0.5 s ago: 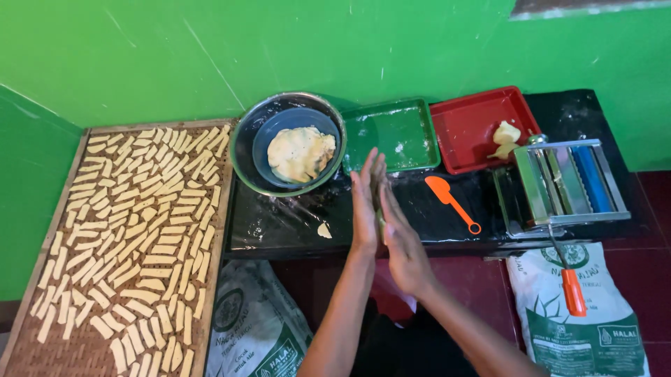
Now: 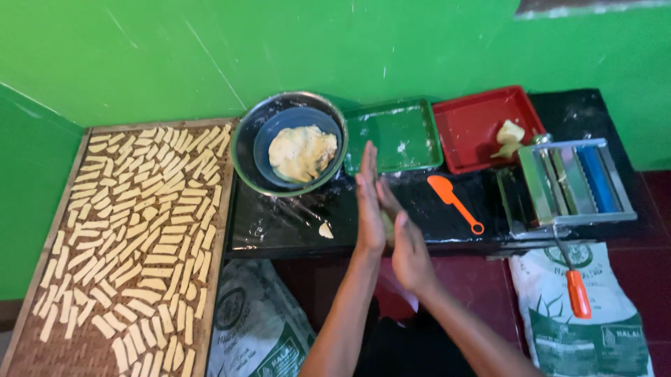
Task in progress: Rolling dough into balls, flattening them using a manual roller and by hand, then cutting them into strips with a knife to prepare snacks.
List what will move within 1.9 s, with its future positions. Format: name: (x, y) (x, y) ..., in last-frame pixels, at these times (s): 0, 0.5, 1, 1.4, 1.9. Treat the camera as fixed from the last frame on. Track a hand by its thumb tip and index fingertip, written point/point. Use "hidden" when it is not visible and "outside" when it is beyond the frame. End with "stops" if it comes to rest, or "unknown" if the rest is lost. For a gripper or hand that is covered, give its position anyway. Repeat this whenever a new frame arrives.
small pale dough ball: (388, 227) (409, 216) (401, 211) (398, 213) (413, 207)
left hand: (359, 177)/(369, 143) (352, 185)/(354, 168) (402, 220)/(392, 199) stops
right hand: (397, 202)/(370, 193) (416, 189)/(401, 202) (421, 192)/(401, 185) (407, 197)/(389, 175) (402, 195)/(389, 191)

